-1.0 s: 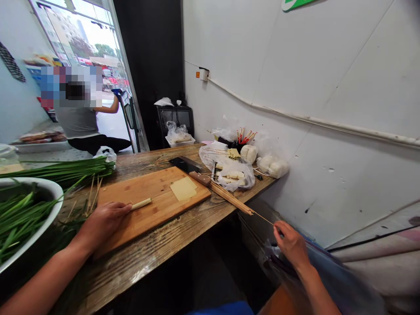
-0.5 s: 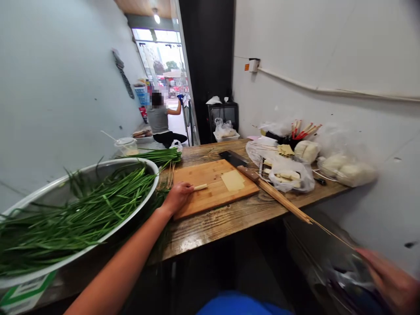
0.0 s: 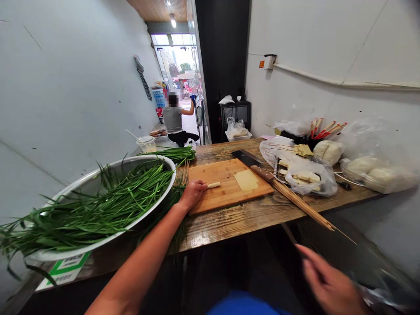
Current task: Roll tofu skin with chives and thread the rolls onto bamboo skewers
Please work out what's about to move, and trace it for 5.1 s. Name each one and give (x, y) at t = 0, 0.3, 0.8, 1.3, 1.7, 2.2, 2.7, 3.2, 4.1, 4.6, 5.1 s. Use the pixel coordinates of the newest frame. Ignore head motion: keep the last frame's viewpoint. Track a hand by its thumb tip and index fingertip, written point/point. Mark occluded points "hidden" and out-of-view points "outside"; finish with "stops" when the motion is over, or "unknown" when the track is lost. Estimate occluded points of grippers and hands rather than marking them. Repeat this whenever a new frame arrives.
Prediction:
bamboo skewer: (252, 231) (224, 230) (218, 235) (222, 234) (224, 221) (220, 221) (219, 222) (216, 222) (213, 220) (212, 217) (210, 208)

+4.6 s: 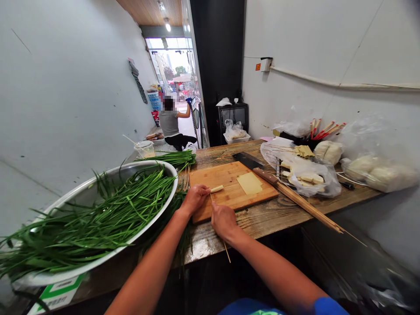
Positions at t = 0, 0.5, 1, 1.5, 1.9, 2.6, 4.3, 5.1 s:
bamboo skewer: (219, 224) (216, 215) (214, 216) (232, 185) (235, 189) stops
tofu skin roll with chives: (216, 189) (216, 188) (214, 190) (226, 168) (230, 171) stops
yellow tofu skin sheet: (250, 184) (250, 184) (250, 184) (250, 184) (247, 183) (249, 178) (216, 200) (216, 200)
left hand: (210, 191)/(213, 194) (210, 191)/(212, 195) (206, 194)/(209, 192) (208, 177)/(210, 175) (209, 194)/(211, 192) (247, 213)/(247, 201) unknown
right hand: (216, 211)/(214, 208) (213, 206)/(212, 204) (216, 218)/(220, 220) (231, 192)/(231, 196) (247, 187)/(247, 187) (258, 174)/(254, 176) (162, 186)/(163, 187) (156, 174)/(162, 173)

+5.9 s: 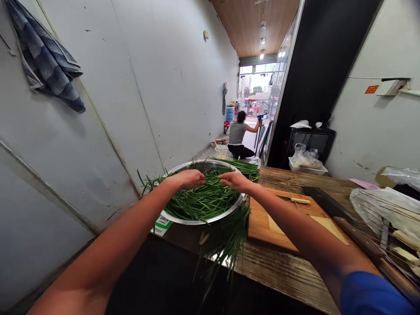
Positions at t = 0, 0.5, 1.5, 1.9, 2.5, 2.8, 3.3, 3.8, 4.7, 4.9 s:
small bunch of green chives: (213, 178) (231, 180) (218, 186) (236, 181) (260, 194) (268, 198) (290, 208) (288, 210) (308, 209) (301, 213)
left hand: (204, 183)/(200, 189) (226, 183)/(220, 188) (216, 188)/(217, 190) (227, 189)/(223, 194) (261, 204)/(249, 207) (274, 209)/(260, 210) (298, 220)/(281, 219) (290, 218)/(284, 223) (308, 214)/(308, 222) (301, 215)/(292, 224)
right hand: (221, 182)/(217, 180) (236, 184)/(233, 191) (221, 188)/(221, 192) (253, 181)/(244, 176) (269, 198)/(262, 181) (278, 204)/(271, 186) (295, 216)/(288, 196) (286, 217)/(287, 216) (313, 211)/(307, 214) (306, 212)/(302, 216)

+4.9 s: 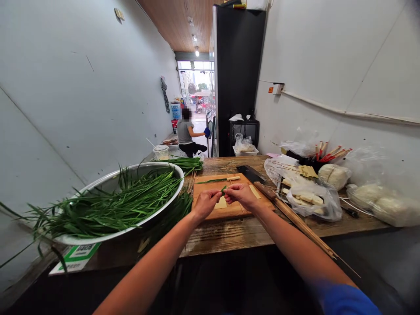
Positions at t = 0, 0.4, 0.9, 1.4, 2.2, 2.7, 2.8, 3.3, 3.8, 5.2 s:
small bunch of green chives: (223, 191) (217, 190) (221, 200) (222, 202) (219, 203) (219, 203) (219, 203) (218, 204) hidden hidden
left hand: (223, 193)/(220, 202) (220, 192)/(217, 197) (218, 201)/(221, 200) (219, 202)/(221, 203) (216, 207)/(221, 206) unknown
right hand: (224, 189)/(225, 193) (221, 193)/(220, 194) (223, 201)/(224, 203) (228, 201)/(225, 200) (223, 207)/(225, 208) (223, 204)/(226, 206) (223, 203)/(226, 206) (224, 203)/(225, 207) (223, 202)/(225, 205) (221, 202)/(223, 204)

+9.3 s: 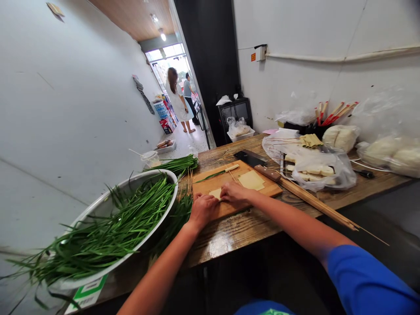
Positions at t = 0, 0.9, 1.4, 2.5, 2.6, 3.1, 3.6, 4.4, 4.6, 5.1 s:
left hand: (218, 201)/(219, 205) (216, 199)/(219, 203) (215, 199)/(217, 200) (216, 202)/(219, 199) (216, 202)/(219, 200) (215, 201)/(220, 199) (215, 197)/(218, 195) (209, 200)/(216, 194) (211, 200)/(217, 194) (210, 193)/(216, 192)
right hand: (222, 199)/(223, 200) (223, 198)/(225, 199) (220, 197)/(223, 199) (222, 199)/(224, 198) (222, 198)/(224, 198) (221, 197)/(221, 196) (219, 195)/(221, 195) (219, 193)/(221, 193) stops

